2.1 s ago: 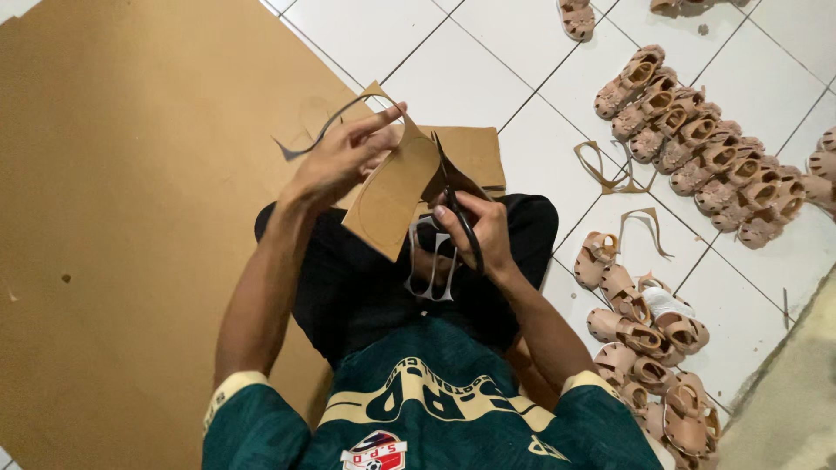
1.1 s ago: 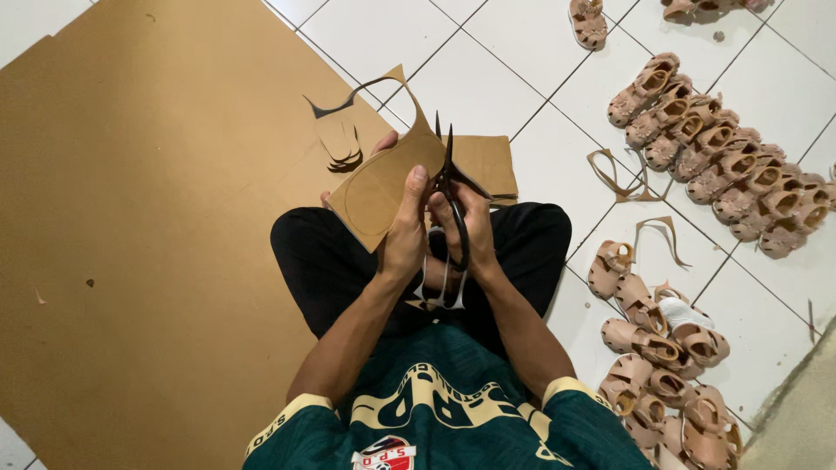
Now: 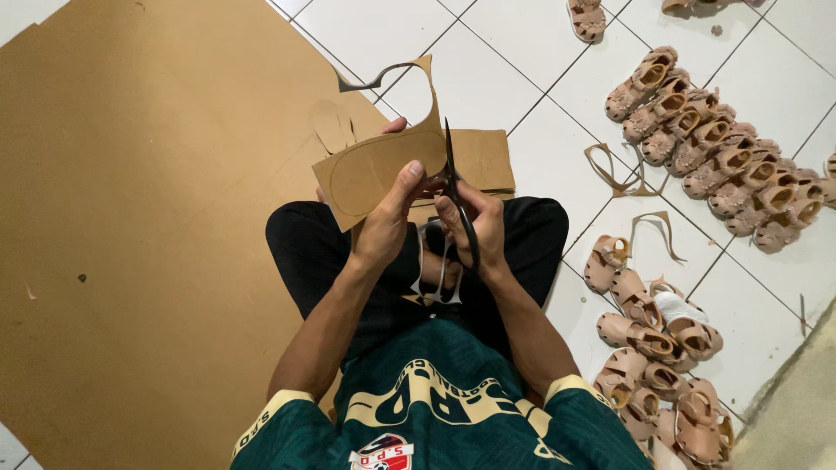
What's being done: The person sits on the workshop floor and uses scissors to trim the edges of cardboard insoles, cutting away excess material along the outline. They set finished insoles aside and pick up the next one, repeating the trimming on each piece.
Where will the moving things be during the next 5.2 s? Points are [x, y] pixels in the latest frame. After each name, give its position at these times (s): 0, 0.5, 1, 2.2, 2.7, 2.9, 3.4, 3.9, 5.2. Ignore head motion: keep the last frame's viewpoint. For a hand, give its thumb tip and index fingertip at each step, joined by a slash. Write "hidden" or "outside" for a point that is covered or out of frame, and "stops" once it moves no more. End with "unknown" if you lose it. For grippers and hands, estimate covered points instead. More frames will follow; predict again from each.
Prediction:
brown cardboard insole: [381, 174] [380, 166] [375, 142] [378, 143] [377, 131] [379, 125] [380, 118] [388, 114] [395, 127]
left hand: [416, 164]/[403, 125] [412, 165]/[406, 125] [401, 151]/[409, 155] [410, 159]/[420, 165] [410, 154]/[415, 156] [411, 154]/[414, 152] [412, 151]/[414, 146] [411, 154]/[408, 153] [403, 151]/[388, 115]
right hand: [437, 200]/[434, 200] [439, 205]/[435, 198] [432, 199]/[422, 181] [438, 198]/[435, 200] [440, 202]/[429, 187] [441, 204]/[431, 190] [443, 208]/[436, 198] [440, 214]/[439, 204] [431, 208]/[429, 201]

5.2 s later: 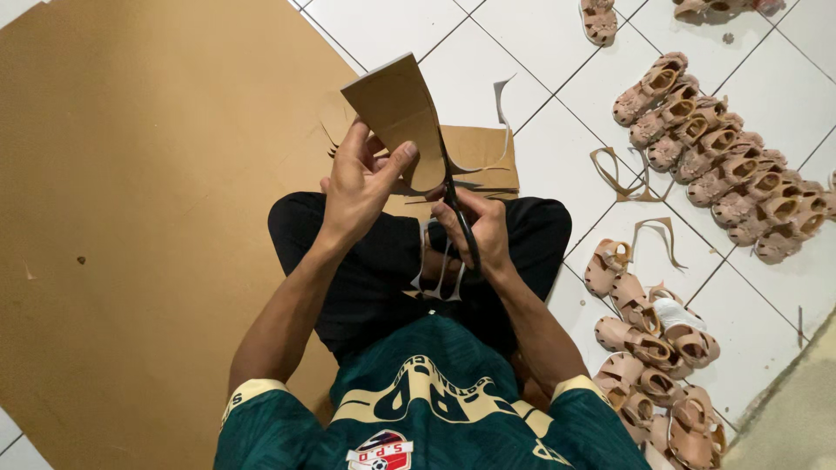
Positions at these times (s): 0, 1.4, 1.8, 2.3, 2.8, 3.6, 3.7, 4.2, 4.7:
brown cardboard insole: [402, 120] [410, 153] [419, 163] [421, 166] [425, 182] [425, 192] [426, 194] [420, 194] [412, 194]
left hand: [409, 145]/[396, 109] [407, 144]/[404, 126] [419, 152]/[413, 133] [415, 146]/[416, 139] [424, 158]/[427, 146] [426, 161]/[429, 150] stops
right hand: [434, 204]/[432, 197] [432, 209]/[432, 185] [440, 203]/[434, 190] [441, 203]/[437, 185] [444, 207]/[439, 191] [443, 206]/[438, 190] [444, 206]/[439, 190] [442, 214]/[438, 203] [443, 219]/[440, 202]

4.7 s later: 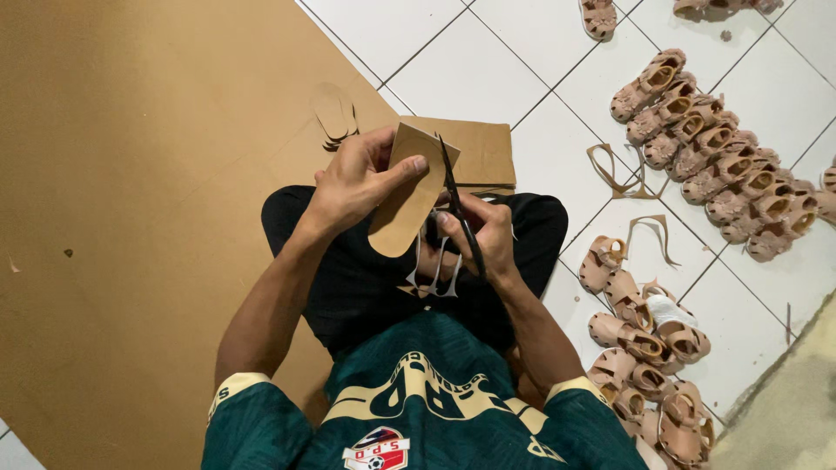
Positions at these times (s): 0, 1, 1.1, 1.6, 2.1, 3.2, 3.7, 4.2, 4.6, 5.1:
black scissors: [456, 202] [432, 181] [433, 181] [438, 181] [439, 183] [449, 191] [436, 189] [436, 185] [439, 188] [442, 190]
brown cardboard insole: [409, 189] [387, 160] [387, 161] [386, 160] [385, 161] [385, 161] [376, 150] [378, 159] [377, 160] [376, 153]
left hand: [425, 161]/[429, 149] [411, 153]/[386, 120] [412, 157]/[386, 126] [412, 157]/[389, 121] [409, 160]/[389, 122] [412, 167]/[402, 123] [399, 144]/[389, 117] [407, 161]/[402, 133] stops
right hand: [440, 215]/[437, 198] [419, 183]/[414, 181] [418, 184]/[415, 176] [422, 184]/[420, 190] [423, 189]/[420, 186] [433, 197]/[427, 191] [424, 195]/[417, 182] [421, 189]/[416, 187] [423, 191]/[419, 187] [425, 196]/[419, 189]

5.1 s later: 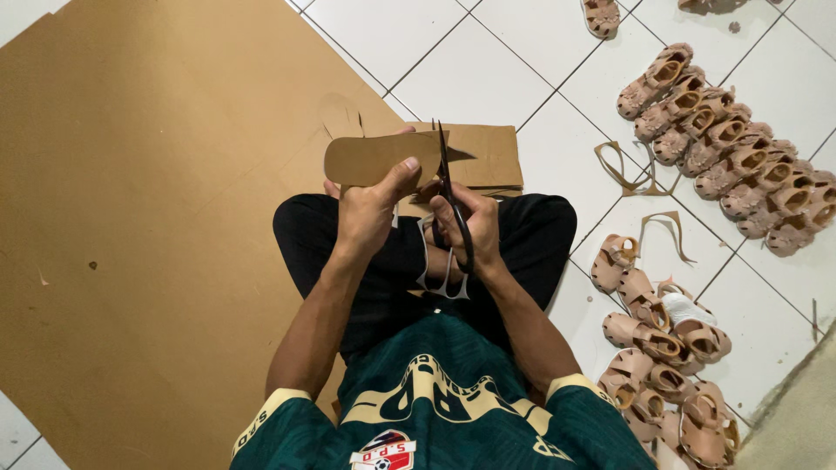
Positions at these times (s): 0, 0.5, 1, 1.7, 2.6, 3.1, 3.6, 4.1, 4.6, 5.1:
brown cardboard insole: [381, 159] [383, 164] [380, 159] [383, 145] [383, 138] [383, 135] [383, 133] [384, 133] [383, 136] [376, 151]
left hand: [408, 162]/[411, 135] [412, 164]/[411, 165] [418, 168]/[417, 167] [411, 158]/[413, 165] [411, 160]/[410, 163] [410, 160]/[407, 151] [405, 160]/[397, 139] [402, 163]/[395, 137] [400, 164]/[395, 143] [392, 164]/[391, 144]
right hand: [430, 199]/[425, 193] [432, 193]/[428, 191] [432, 202]/[427, 196] [432, 194]/[428, 194] [429, 206]/[425, 201] [431, 212]/[428, 210] [431, 216]/[433, 216] [432, 218]/[431, 220] [429, 220]/[432, 221] [434, 226]/[448, 188]

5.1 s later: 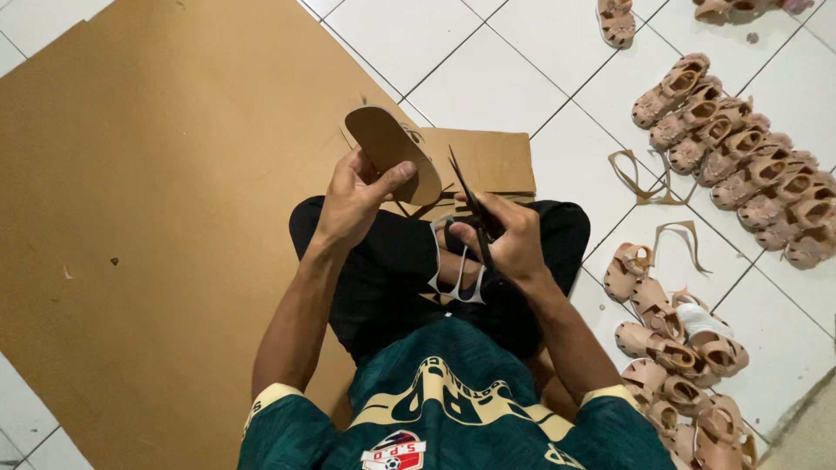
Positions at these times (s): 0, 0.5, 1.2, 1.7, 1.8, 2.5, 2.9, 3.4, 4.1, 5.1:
black scissors: [473, 209] [470, 220] [489, 195] [493, 193] [482, 200] [494, 203] [507, 207] [507, 220] [502, 224] [489, 184]
brown cardboard insole: [393, 154] [396, 169] [429, 195] [438, 202] [446, 198] [418, 173] [362, 103] [336, 126] [331, 123] [330, 119]
cardboard sheet with trailing strips: hidden hidden hidden hidden hidden hidden [421, 177] [421, 177] [421, 177] [445, 170]
left hand: [409, 167]/[407, 148] [412, 184]/[412, 164] [393, 175]/[386, 156] [399, 187]/[427, 170] [422, 194]/[427, 164] [405, 166]/[407, 151] [352, 86]/[334, 62] [429, 155]/[412, 139] [376, 149]/[385, 116] [384, 183]/[381, 166]
right hand: [449, 229]/[463, 192] [448, 249]/[466, 212] [450, 219]/[459, 193] [459, 214]/[461, 192] [462, 211]/[454, 195] [469, 218]/[468, 194] [483, 208]/[483, 194] [481, 210]/[482, 198] [476, 213]/[477, 206] [461, 169]/[470, 160]

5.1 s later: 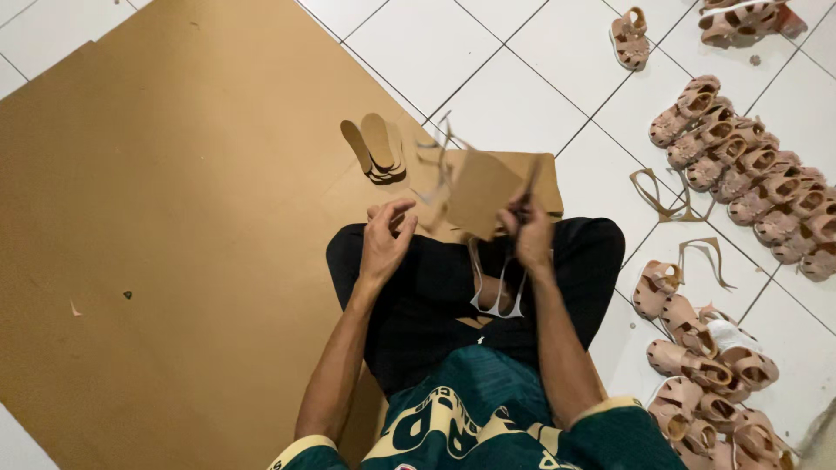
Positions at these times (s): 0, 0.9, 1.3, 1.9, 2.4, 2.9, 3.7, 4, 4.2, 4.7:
black scissors: [524, 206] [550, 228] [487, 248] [495, 245] [500, 241] [508, 246] [518, 260] [521, 264] [522, 264] [524, 272]
cardboard sheet with trailing strips: [481, 193] [467, 165] [454, 160] [464, 169] [475, 173] [483, 180] [484, 190] [486, 194] [489, 195] [491, 204]
left hand: [419, 208]/[415, 191] [471, 184]/[460, 174] [452, 190]/[446, 176] [462, 199]/[454, 196] [470, 192]/[461, 174] [477, 200]/[468, 179] [478, 199]/[466, 174] [482, 201]/[471, 174] [484, 203]/[473, 176] [488, 194]/[480, 177]
right hand: [495, 192]/[504, 183] [529, 236]/[546, 210] [480, 256]/[474, 232] [481, 259]/[478, 244] [489, 253]/[483, 246] [493, 251]/[488, 248] [492, 245]/[488, 237] stops

